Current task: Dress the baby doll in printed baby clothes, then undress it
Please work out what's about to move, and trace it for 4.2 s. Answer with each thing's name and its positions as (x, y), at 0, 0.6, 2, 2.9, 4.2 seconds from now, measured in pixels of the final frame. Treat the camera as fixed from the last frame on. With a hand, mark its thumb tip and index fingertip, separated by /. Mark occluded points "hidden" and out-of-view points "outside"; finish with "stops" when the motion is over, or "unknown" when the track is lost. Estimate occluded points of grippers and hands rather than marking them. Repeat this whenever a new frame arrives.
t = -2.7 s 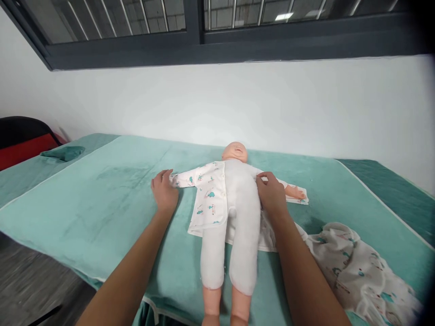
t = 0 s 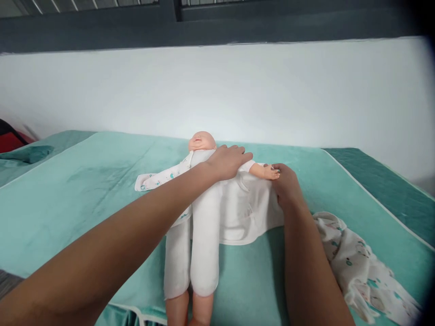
baby doll: (202, 199) (207, 213) stops
printed baby shirt: (231, 199) (234, 195) (207, 191) (210, 194) (208, 190)
left hand: (232, 163)/(244, 165) (238, 165)/(239, 157) (195, 155)/(193, 150) (216, 163)/(206, 170) (216, 212)/(209, 216)

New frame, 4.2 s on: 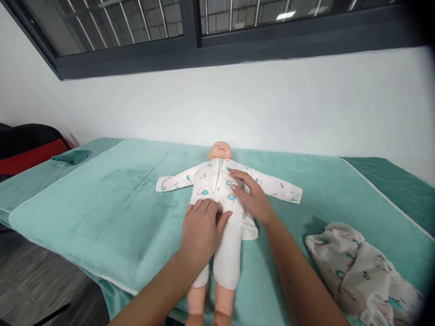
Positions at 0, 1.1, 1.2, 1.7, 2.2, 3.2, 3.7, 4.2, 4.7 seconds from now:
baby doll: (220, 206) (220, 206) (220, 206) (220, 206) (220, 206) (221, 197) (225, 190) stops
printed baby shirt: (222, 192) (221, 193) (221, 193) (221, 193) (221, 194) (225, 180) (229, 175) stops
left hand: (228, 212)/(221, 217) (212, 215)/(217, 207) (211, 213)/(215, 207) (211, 215)/(214, 209) (219, 218)/(222, 218) (203, 176)/(205, 171) (206, 169)/(207, 166) (207, 174)/(209, 168) (204, 189)/(205, 179)
right hand: (233, 186)/(230, 177) (226, 195)/(224, 175) stops

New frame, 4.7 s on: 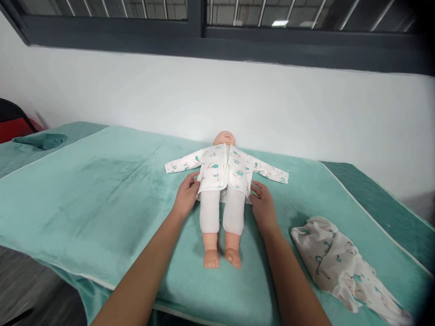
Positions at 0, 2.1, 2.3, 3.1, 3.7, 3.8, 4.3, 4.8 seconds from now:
printed baby pants: (340, 264) (262, 287) (230, 323) (163, 311) hidden hidden hidden outside
left hand: (200, 183)/(201, 174) outside (173, 294)/(191, 269) (135, 168)/(144, 194) unknown
right hand: (249, 193)/(251, 182) (287, 283)/(249, 253) (251, 301)/(226, 285) (175, 249)/(187, 178) unknown

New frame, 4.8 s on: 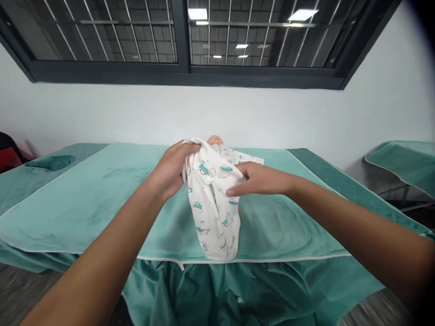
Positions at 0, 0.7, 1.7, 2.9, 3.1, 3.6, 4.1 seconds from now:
printed baby pants: (213, 197) (218, 197) (214, 193) (225, 223) (227, 223) (227, 196) (224, 190)
left hand: (203, 147)/(206, 152) (223, 179)/(225, 172) (208, 180)/(214, 169) (233, 203)/(234, 204) (237, 200)/(237, 199) (233, 182)/(233, 174) (228, 168)/(225, 169)
right hand: (229, 188)/(222, 182) (223, 159)/(224, 162) (226, 158)/(218, 162) (240, 201)/(237, 197) (241, 197)/(234, 197) unknown

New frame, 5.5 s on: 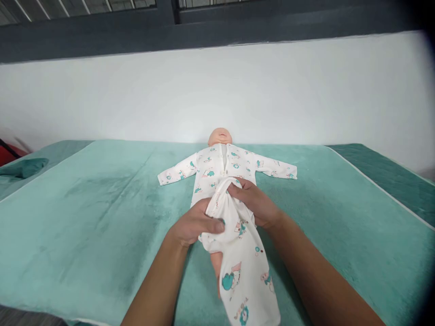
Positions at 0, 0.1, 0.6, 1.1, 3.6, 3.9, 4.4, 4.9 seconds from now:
printed baby pants: (238, 244) (238, 246) (232, 247) (239, 244) (229, 284) (231, 282) (223, 267) (216, 244)
left hand: (225, 227)/(235, 213) (227, 224)/(234, 214) (210, 193)/(224, 192) (228, 220)/(235, 210) (204, 291)/(203, 281) (205, 284)/(206, 276) (189, 242)/(189, 234) (188, 202)/(192, 199)
right hand: (226, 188)/(220, 193) (226, 187)/(219, 195) (226, 198)/(216, 199) (229, 187)/(225, 202) (223, 244)/(222, 238) (224, 243)/(220, 237) (220, 235)/(221, 228) (222, 217)/(215, 217)

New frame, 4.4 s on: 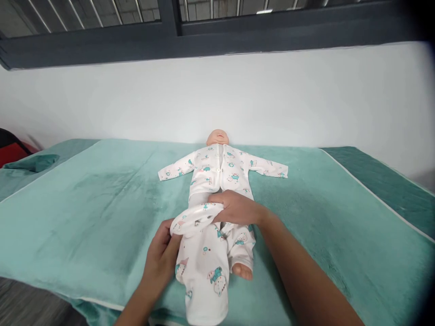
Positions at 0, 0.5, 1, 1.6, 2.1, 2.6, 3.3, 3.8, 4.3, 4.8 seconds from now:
printed baby shirt: (220, 169) (220, 169) (220, 169) (220, 169) (220, 169) (220, 169) (220, 169) (220, 167) (228, 175) (228, 175)
printed baby pants: (212, 252) (207, 232) (213, 229) (216, 235) (215, 237) (216, 228) (217, 236) stops
left hand: (183, 228)/(184, 223) (184, 195)/(188, 193) (186, 199)/(187, 195) (193, 224)/(190, 197) (187, 216)/(189, 210) (182, 211)/(182, 221) (175, 205)/(180, 207) (216, 191)/(215, 183) (166, 186)/(160, 188) (195, 216)/(193, 217)
right hand: (209, 222)/(211, 217) (212, 208)/(207, 208) (219, 198)/(217, 196) (211, 225)/(203, 205) (214, 215)/(208, 212) (213, 201)/(209, 197) (210, 216)/(210, 215) (223, 186)/(224, 191) (281, 187)/(289, 195) (240, 213)/(240, 209)

